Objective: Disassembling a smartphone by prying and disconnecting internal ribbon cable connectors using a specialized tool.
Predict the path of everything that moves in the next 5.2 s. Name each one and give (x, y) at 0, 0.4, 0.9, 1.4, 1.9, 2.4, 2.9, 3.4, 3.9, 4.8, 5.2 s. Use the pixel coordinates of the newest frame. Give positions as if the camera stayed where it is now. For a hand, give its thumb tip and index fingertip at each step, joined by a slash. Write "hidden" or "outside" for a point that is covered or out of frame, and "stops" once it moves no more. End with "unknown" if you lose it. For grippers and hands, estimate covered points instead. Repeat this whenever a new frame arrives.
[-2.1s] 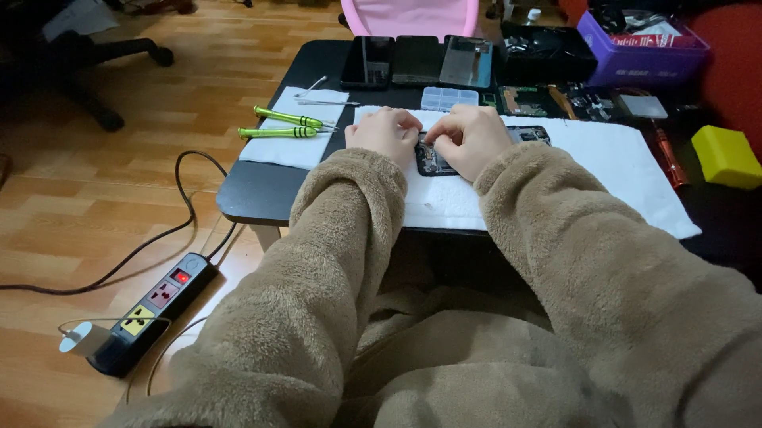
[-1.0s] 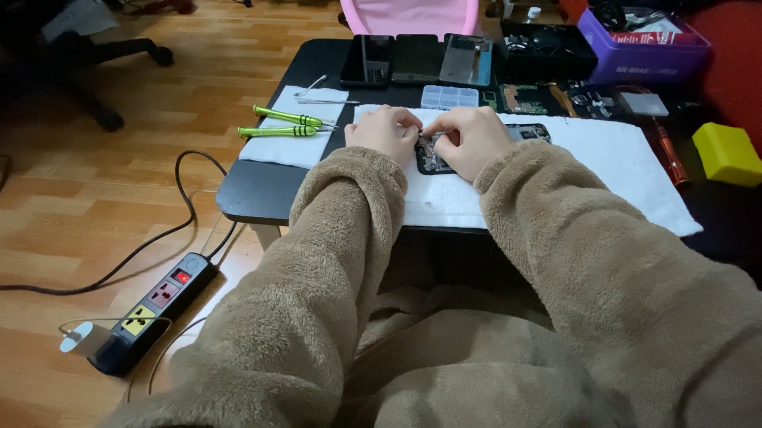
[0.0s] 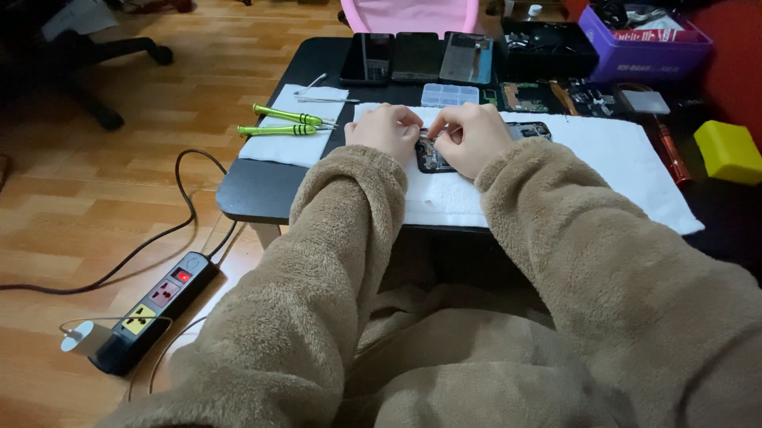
right hand: (445, 137)/(432, 137) (448, 134)/(436, 138) (447, 136)/(438, 140) (447, 137)/(441, 140) (448, 132)/(433, 132) (440, 132)/(435, 133) (436, 129)/(433, 128) (438, 128)/(432, 124) (440, 131)/(434, 131) (444, 130)/(438, 131) (447, 129)/(452, 132)

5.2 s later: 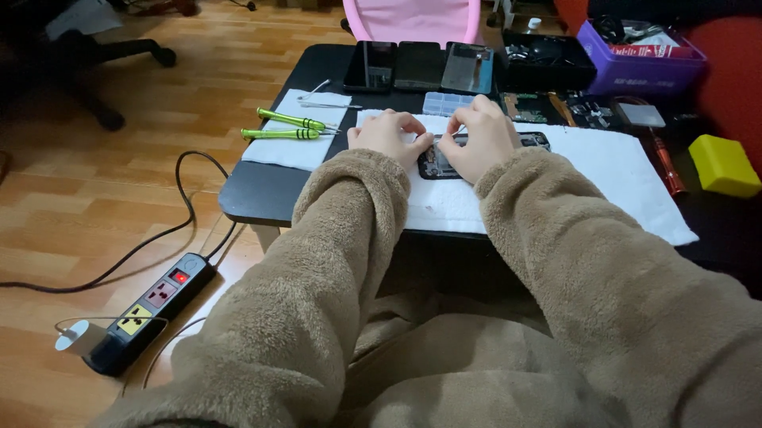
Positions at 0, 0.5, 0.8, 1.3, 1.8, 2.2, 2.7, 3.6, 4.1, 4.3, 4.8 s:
left hand: (431, 136)/(426, 135) (429, 133)/(424, 135) (424, 135)/(424, 135) (422, 134)/(423, 134) (421, 133)/(423, 134) (420, 131)/(423, 134) (421, 132)/(423, 133) (401, 140)/(421, 136) (402, 138)/(420, 136) (402, 137)/(421, 137) (415, 135)/(423, 137)
right hand: (448, 138)/(453, 140) (446, 134)/(452, 136) (449, 143)/(454, 147) (453, 141)/(439, 142) (455, 137)/(437, 138) (454, 139)/(437, 141) (450, 141)/(438, 144) (450, 137)/(443, 133) (452, 136)/(441, 138) (443, 138)/(433, 141) (445, 138)/(440, 135)

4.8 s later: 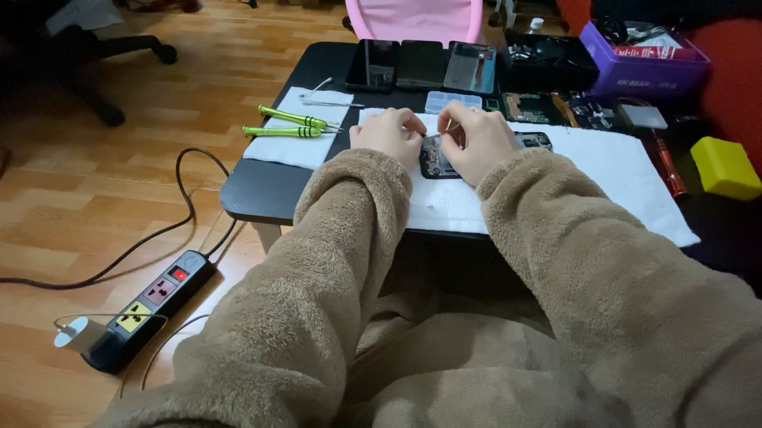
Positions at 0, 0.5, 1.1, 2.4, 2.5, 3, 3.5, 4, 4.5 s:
left hand: (417, 134)/(425, 136) (436, 131)/(434, 136) (435, 141)/(444, 139) (409, 131)/(422, 136) stops
right hand: (447, 137)/(442, 134) (444, 128)/(447, 85) (439, 130)/(452, 151) (440, 132)/(454, 157) (440, 130)/(455, 157) (438, 133)/(455, 160) (443, 133)/(459, 158) stops

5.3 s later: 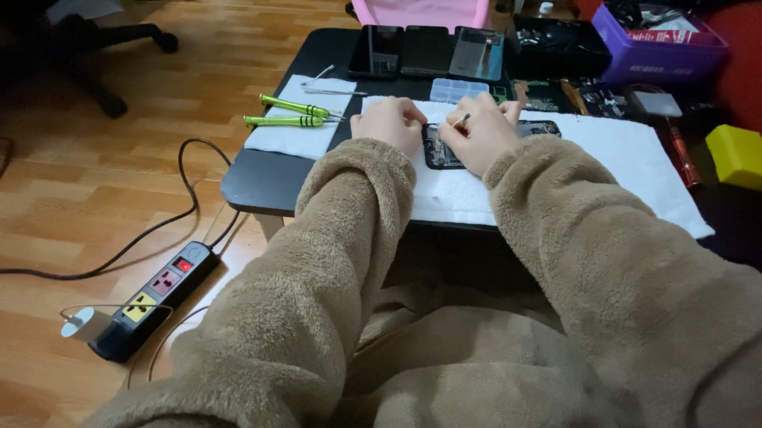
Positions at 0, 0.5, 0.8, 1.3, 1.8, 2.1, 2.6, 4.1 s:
thin metal pry tool: (457, 122) (459, 122) (458, 122) (446, 102) (448, 112) (448, 117) (456, 116) (458, 119)
left hand: (414, 122)/(427, 125) (414, 123)/(427, 126) (414, 122)/(427, 126) (410, 120)/(430, 128) (453, 170)/(427, 125) stops
right hand: (443, 125)/(462, 142) (450, 122)/(468, 141) (452, 126)/(469, 144) (435, 113)/(441, 118) (438, 121)/(442, 121) stops

